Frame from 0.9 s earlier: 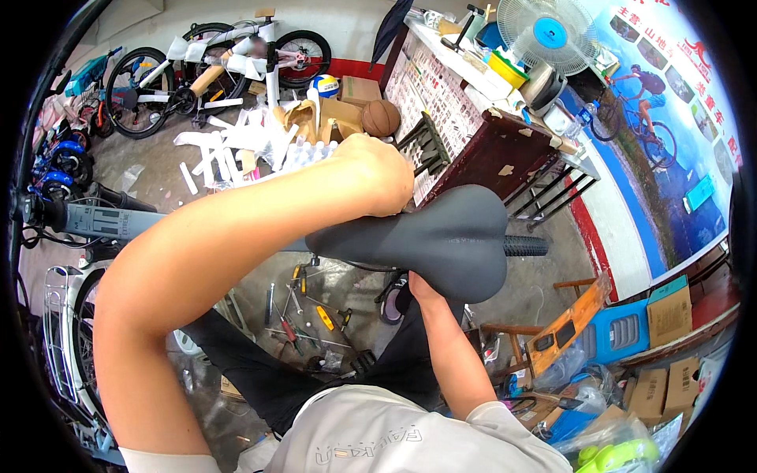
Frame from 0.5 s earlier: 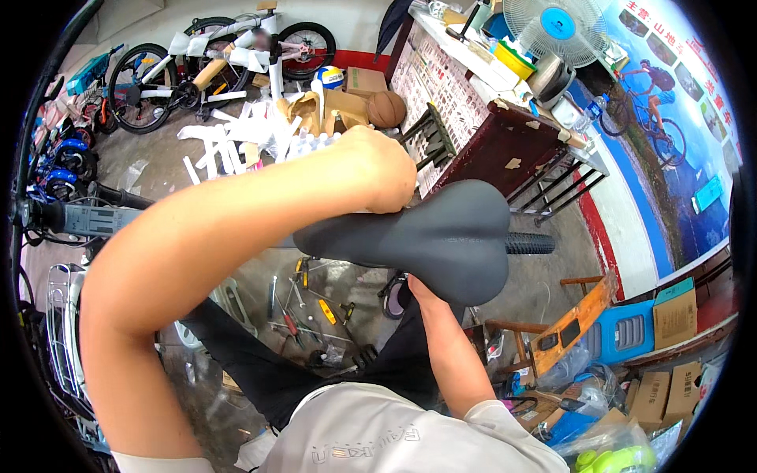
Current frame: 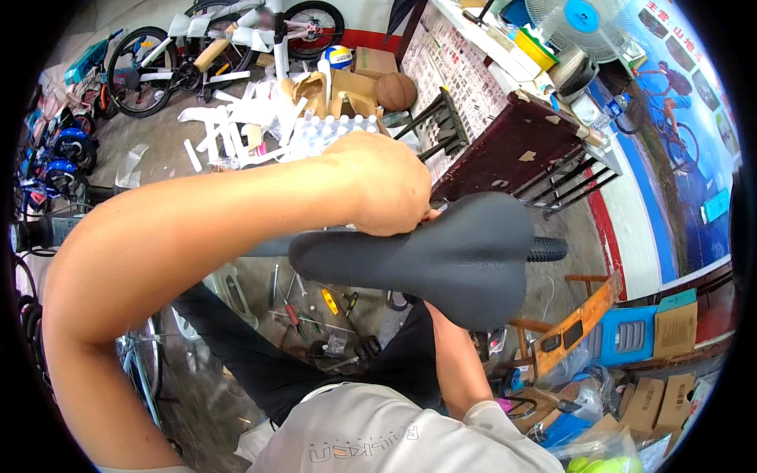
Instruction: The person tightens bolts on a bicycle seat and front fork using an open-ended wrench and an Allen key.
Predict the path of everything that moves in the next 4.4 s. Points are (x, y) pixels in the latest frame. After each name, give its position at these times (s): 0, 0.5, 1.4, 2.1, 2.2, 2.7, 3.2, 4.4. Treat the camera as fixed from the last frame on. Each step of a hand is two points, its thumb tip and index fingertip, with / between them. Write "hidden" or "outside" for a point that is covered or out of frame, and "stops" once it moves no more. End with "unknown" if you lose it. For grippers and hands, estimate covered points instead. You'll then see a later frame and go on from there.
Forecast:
left hand: (415, 211)/(377, 206) (401, 209)/(360, 218) (412, 176)/(380, 184) (428, 190)/(371, 185) (433, 192)/(374, 187) (411, 213)/(355, 220) (393, 230)/(361, 231) (421, 203)/(371, 195)
right hand: (436, 233)/(424, 219) (426, 230)/(416, 218) (434, 226)/(426, 209) (434, 229)/(423, 214) (438, 232)/(426, 216) (438, 227)/(418, 211) (418, 224)/(414, 211) (420, 239)/(412, 226)

